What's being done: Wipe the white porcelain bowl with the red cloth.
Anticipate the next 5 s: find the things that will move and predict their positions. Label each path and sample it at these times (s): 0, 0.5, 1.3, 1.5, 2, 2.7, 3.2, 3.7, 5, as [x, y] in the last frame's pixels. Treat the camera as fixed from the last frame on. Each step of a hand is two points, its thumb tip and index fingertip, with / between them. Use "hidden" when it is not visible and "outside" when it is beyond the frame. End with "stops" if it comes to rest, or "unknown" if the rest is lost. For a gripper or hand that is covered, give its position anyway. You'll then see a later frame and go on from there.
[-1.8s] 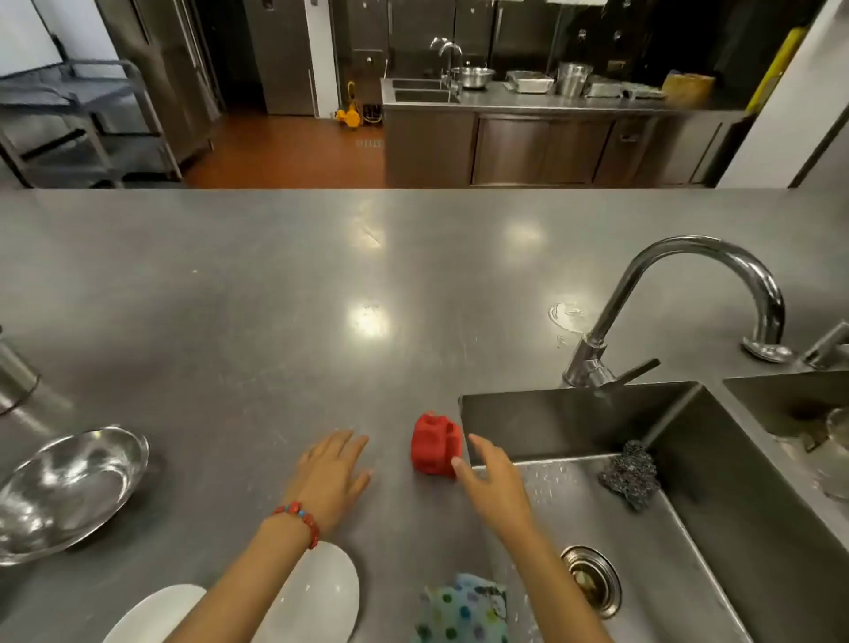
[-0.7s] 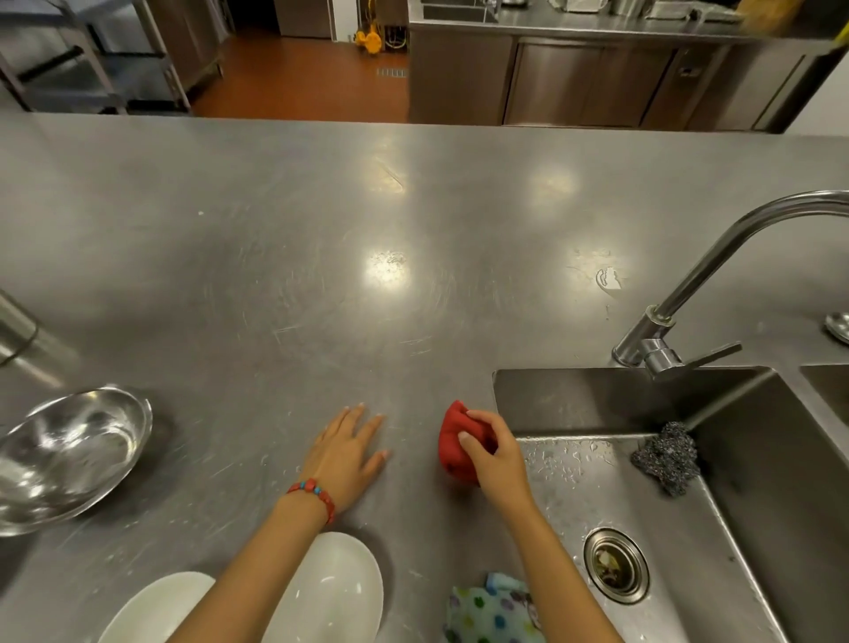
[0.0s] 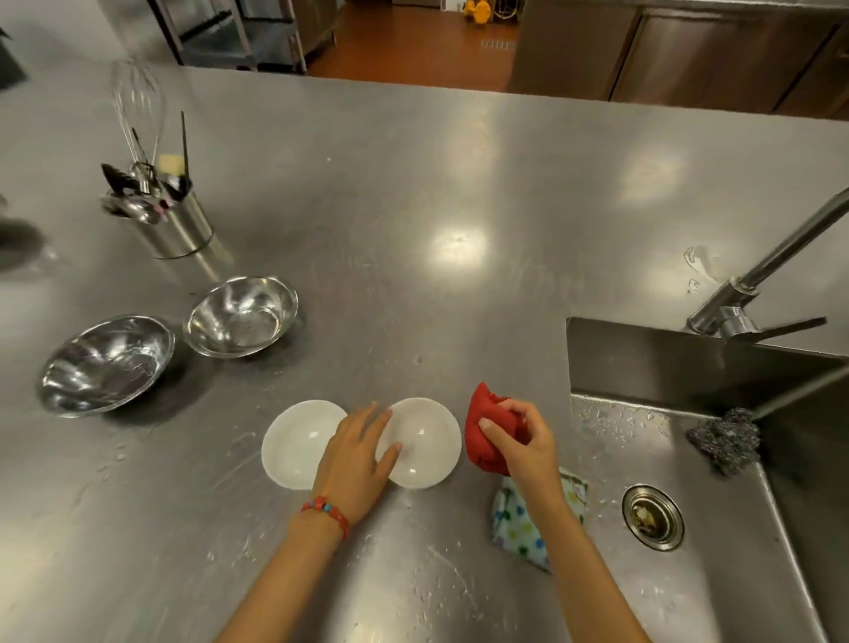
red cloth: [491, 428] [475, 452] [473, 464] [477, 463] [443, 448] [439, 478] [435, 499] [490, 484] [329, 474]
white porcelain bowl: [419, 443] [419, 443] [419, 441] [425, 446] [432, 465] [450, 468] [445, 487] [421, 474] [419, 474]
left hand: [399, 437]/[389, 404] [384, 458]/[379, 455] [404, 463]/[392, 429] [406, 473]/[394, 433] [412, 460]/[414, 420] [413, 451]/[424, 425] [412, 467]/[422, 441] [392, 459]/[399, 442] [290, 444]/[295, 435]
right hand: [480, 420]/[494, 405] [468, 442]/[484, 424] [465, 452]/[478, 437] [470, 450]/[483, 434] [433, 451]/[435, 415] [432, 470]/[438, 441] [428, 488]/[437, 463] [485, 465]/[491, 444] [335, 459]/[342, 440]

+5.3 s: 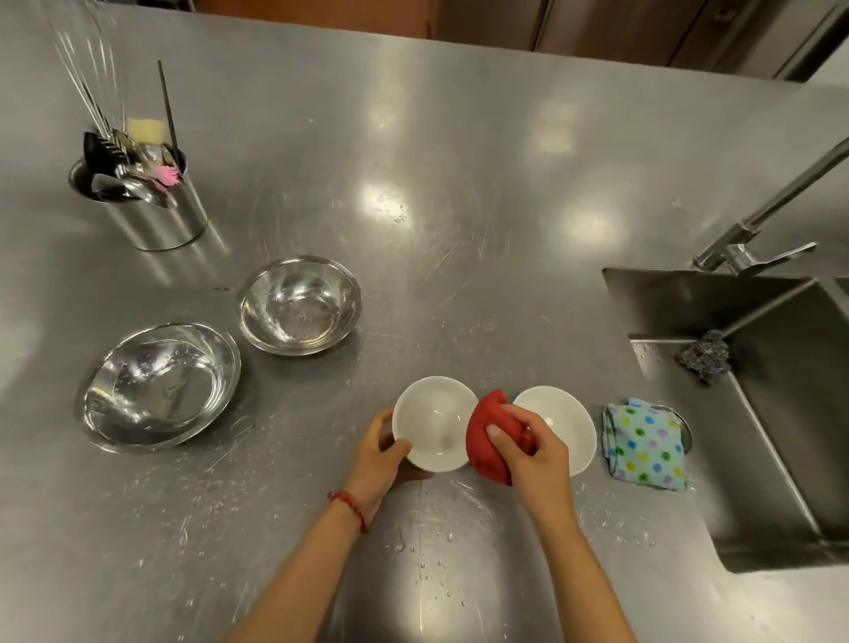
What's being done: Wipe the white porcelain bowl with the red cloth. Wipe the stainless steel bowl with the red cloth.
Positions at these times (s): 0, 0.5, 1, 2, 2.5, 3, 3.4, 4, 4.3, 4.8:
red cloth: [494, 436] [460, 431] [471, 440] [497, 473] [520, 483] [404, 469] [203, 430] [182, 374] [136, 395] [138, 421]
white porcelain bowl: [435, 424] [453, 441] [474, 439] [447, 473] [443, 459] [430, 457] stops
left hand: [412, 439]/[411, 409] [429, 428]/[433, 402] [448, 422]/[457, 401] [405, 442]/[419, 422] [397, 442]/[401, 428] [276, 459]/[280, 440] [55, 439]/[60, 428] [107, 402]/[97, 420] [100, 403]/[91, 424] [96, 401]/[92, 422]
right hand: [488, 425]/[497, 403] [456, 441]/[455, 407] [469, 444]/[472, 423] [491, 459]/[491, 433] [513, 463]/[526, 444] [393, 454]/[398, 433] [197, 421]/[194, 396] [166, 382]/[178, 359] [123, 397]/[128, 376] [126, 425]/[125, 406]

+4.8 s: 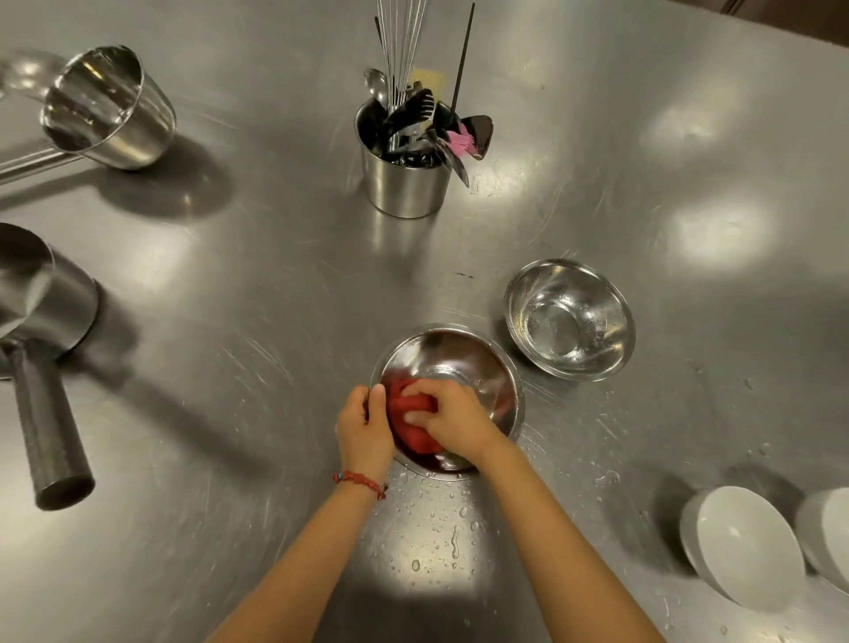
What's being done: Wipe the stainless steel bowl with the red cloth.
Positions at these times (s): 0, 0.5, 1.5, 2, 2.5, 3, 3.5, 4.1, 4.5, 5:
red cloth: [413, 415] [451, 416] [425, 419] [420, 396] [438, 450] [437, 432] [465, 390] [542, 395] [552, 486] [454, 487]
large stainless steel bowl: [447, 400] [446, 400] [457, 419] [464, 414] [473, 440] [483, 436] [494, 452] [483, 450] [485, 450] [463, 428]
left hand: [374, 384]/[381, 410] [373, 387]/[380, 417] [384, 397]/[388, 430] [391, 414]/[399, 445] [412, 374]/[406, 407] [407, 397]/[414, 431] [415, 416]/[420, 451] [411, 419]/[422, 456] [411, 432]/[418, 473] [392, 442]/[400, 483]
right hand: [404, 417]/[397, 394] [446, 418]/[442, 397] [421, 416]/[418, 396] [415, 389]/[421, 372] [427, 454]/[417, 430] [432, 424]/[432, 407] [456, 390]/[466, 364] [544, 392]/[547, 375] [551, 485]/[557, 457] [448, 481]/[450, 446]

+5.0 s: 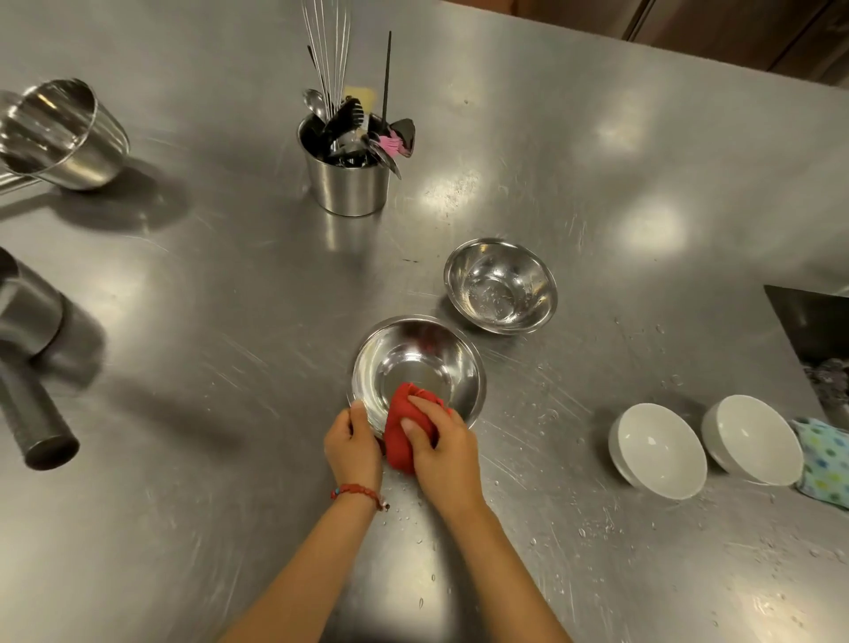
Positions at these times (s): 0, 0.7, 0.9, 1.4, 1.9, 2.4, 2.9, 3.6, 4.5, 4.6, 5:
red cloth: [411, 426] [525, 365] [549, 330] [503, 285] [482, 281] [475, 296] [492, 321] [485, 285] [553, 269] [545, 268] [502, 284]
large stainless steel bowl: [417, 381] [349, 336] [333, 322] stops
small stainless steel bowl: [500, 286] [500, 286] [500, 286] [501, 288] [505, 295] [506, 296] [515, 300] [524, 306] [523, 313] [532, 314] [535, 316]
left hand: [355, 401]/[365, 431] [371, 388]/[387, 419] [452, 341]/[466, 354] [452, 295]/[460, 314] [447, 296]/[463, 313] [452, 300]/[467, 315] [456, 301]/[474, 317] [464, 310]/[480, 326] [474, 320]/[489, 338] [485, 322]/[498, 346] [477, 285]/[482, 304]
right hand: [405, 420]/[405, 393] [523, 353]/[529, 330] [547, 318]/[550, 298] [501, 286]/[498, 269] [481, 278]/[476, 269] [473, 291]/[465, 281] [485, 311]/[475, 310] [487, 272]/[489, 271] [553, 263]/[560, 253] [544, 263]/[546, 251] [500, 278]/[495, 267]

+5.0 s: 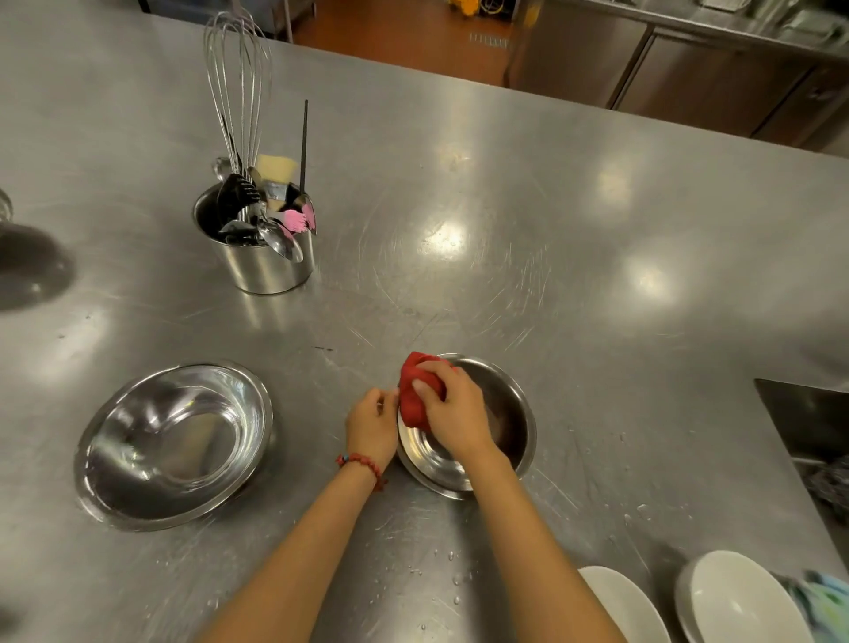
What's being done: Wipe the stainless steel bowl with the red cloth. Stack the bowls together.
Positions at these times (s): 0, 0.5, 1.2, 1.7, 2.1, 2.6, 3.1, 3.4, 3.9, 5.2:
red cloth: [419, 387] [432, 374] [531, 426] [454, 468] [494, 523] [641, 595] [835, 528] [775, 458] [772, 444] [780, 450]
white porcelain bowl: [743, 603] [743, 603] [743, 603] [743, 603] [743, 603] [743, 603] [743, 603] [743, 603] [743, 603] [728, 632]
white porcelain bowl: [626, 607] [626, 607] [626, 607] [626, 607] [626, 607] [626, 607] [626, 607] [626, 607] [626, 607] outside
small stainless steel bowl: [464, 426] [467, 424] [463, 432] [465, 432] [468, 440] stops
left hand: [393, 384]/[394, 412] [399, 404]/[398, 428] [395, 425]/[402, 452] [395, 440]/[402, 470] [407, 442]/[409, 476] [523, 542]/[512, 510] [765, 521]/[689, 500] [754, 471]/[681, 459] [731, 474]/[682, 454] outside/[513, 623]
right hand: [416, 380]/[413, 365] [429, 366]/[435, 352] [535, 416]/[540, 406] [451, 461]/[460, 439] [493, 502]/[504, 480] [635, 574]/[669, 549] [835, 517]/[841, 487] [779, 449]/[778, 428] [785, 447]/[791, 421] outside/[759, 628]

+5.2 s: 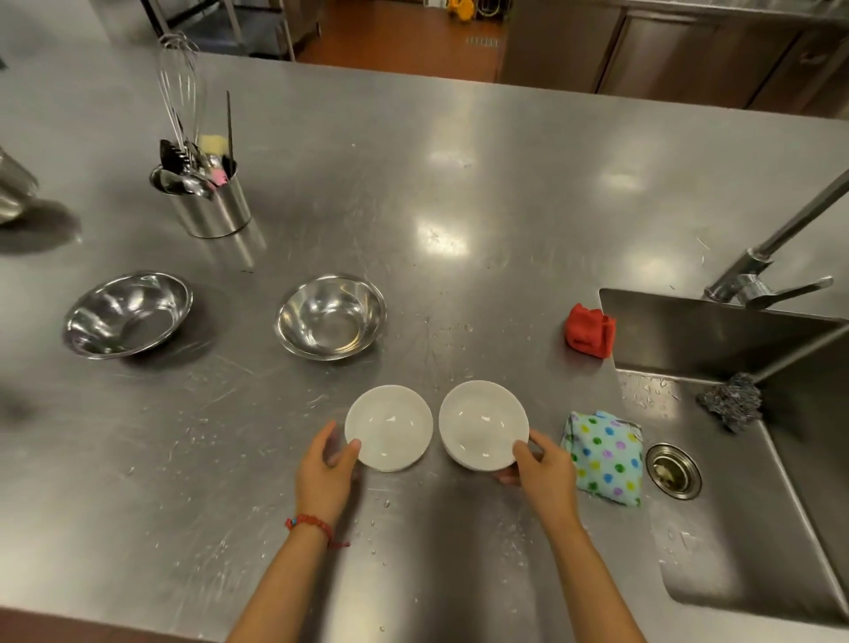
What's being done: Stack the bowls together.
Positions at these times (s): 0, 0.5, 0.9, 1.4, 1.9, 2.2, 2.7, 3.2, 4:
white porcelain bowl: [483, 426] [476, 410] [431, 361] [336, 304] [327, 304] [327, 300] [323, 324] [323, 324] [330, 334]
white porcelain bowl: [389, 428] [389, 428] [339, 413] [237, 349] [238, 309] [268, 289] [333, 291] [339, 299] [339, 306]
left hand: [356, 441]/[336, 422] [363, 451]/[357, 426] [313, 441]/[310, 421] [206, 369]/[208, 350] [208, 321]/[214, 306] [240, 299]/[246, 287] [308, 291]/[310, 285] [308, 299]/[308, 288] [282, 317]/[283, 315]
right hand: [516, 446]/[513, 428] [509, 432]/[502, 412] [466, 379]/[458, 361] [367, 322]/[366, 313] [356, 321]/[355, 317] [354, 308]/[355, 313] [396, 328]/[403, 331] [389, 329]/[388, 328] [384, 321]/[378, 334]

